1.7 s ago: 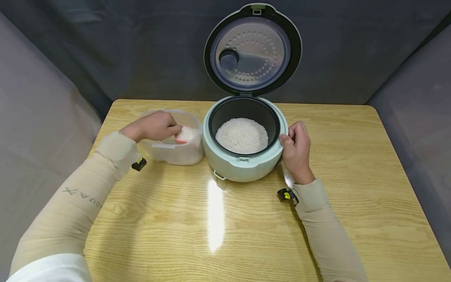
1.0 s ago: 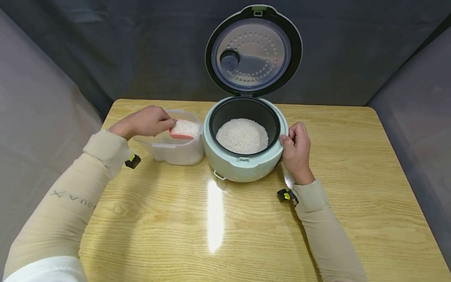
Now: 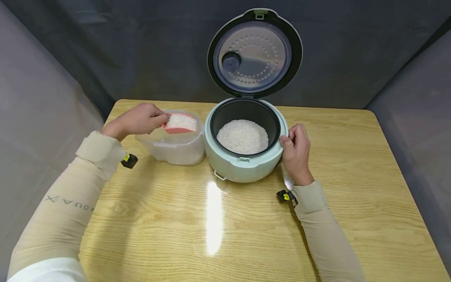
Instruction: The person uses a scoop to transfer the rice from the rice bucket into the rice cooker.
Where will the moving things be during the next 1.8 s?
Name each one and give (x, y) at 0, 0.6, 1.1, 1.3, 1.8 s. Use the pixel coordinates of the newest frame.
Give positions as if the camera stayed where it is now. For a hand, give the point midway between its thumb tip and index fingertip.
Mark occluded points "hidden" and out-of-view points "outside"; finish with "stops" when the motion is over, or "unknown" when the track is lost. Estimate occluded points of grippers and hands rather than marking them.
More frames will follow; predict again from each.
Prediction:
pink plastic scoop: (179, 124) (177, 116) (190, 111) (200, 110) (215, 110)
left hand: (170, 124) (170, 119) (182, 115) (189, 113) (204, 113)

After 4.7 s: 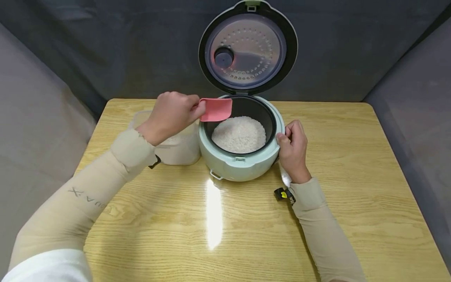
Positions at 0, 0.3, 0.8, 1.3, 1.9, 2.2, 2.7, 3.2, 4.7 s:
pink plastic scoop: (215, 110) (200, 106) (174, 111) (163, 123) (159, 129) (158, 132) (160, 138) hidden hidden
left hand: (201, 109) (186, 108) (160, 113) (150, 122) (153, 127) (155, 129) (160, 133) (163, 136) (165, 134)

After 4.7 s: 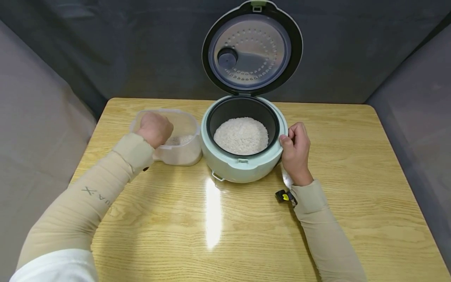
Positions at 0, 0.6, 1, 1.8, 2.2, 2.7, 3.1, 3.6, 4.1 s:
pink plastic scoop: hidden hidden hidden (165, 154) (168, 153) (169, 152) (172, 152) (179, 153) (181, 153)
left hand: (167, 135) (167, 135) (166, 138) (177, 145) (177, 144) (176, 145) (178, 144) (183, 143) (187, 142)

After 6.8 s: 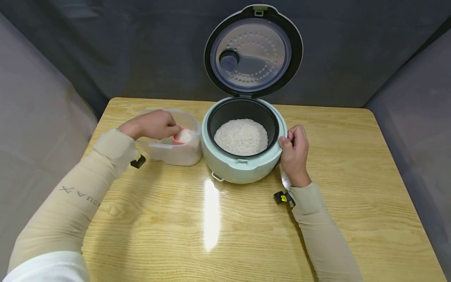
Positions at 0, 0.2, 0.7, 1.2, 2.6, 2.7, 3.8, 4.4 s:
pink plastic scoop: (183, 136) (183, 136) (182, 134) (181, 130) (169, 118) (170, 116) (201, 108) (211, 105)
left hand: (180, 133) (180, 132) (179, 131) (174, 128) (160, 119) (161, 117) (190, 107) (197, 103)

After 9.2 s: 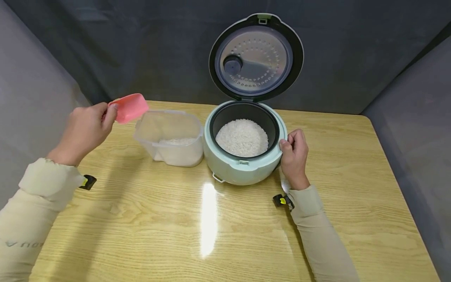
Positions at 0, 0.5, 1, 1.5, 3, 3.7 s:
pink plastic scoop: (129, 108) (107, 113) (104, 122) (111, 136) (124, 152) (124, 151)
left hand: (119, 117) (99, 124) (97, 133) (104, 145) (121, 161) (122, 162)

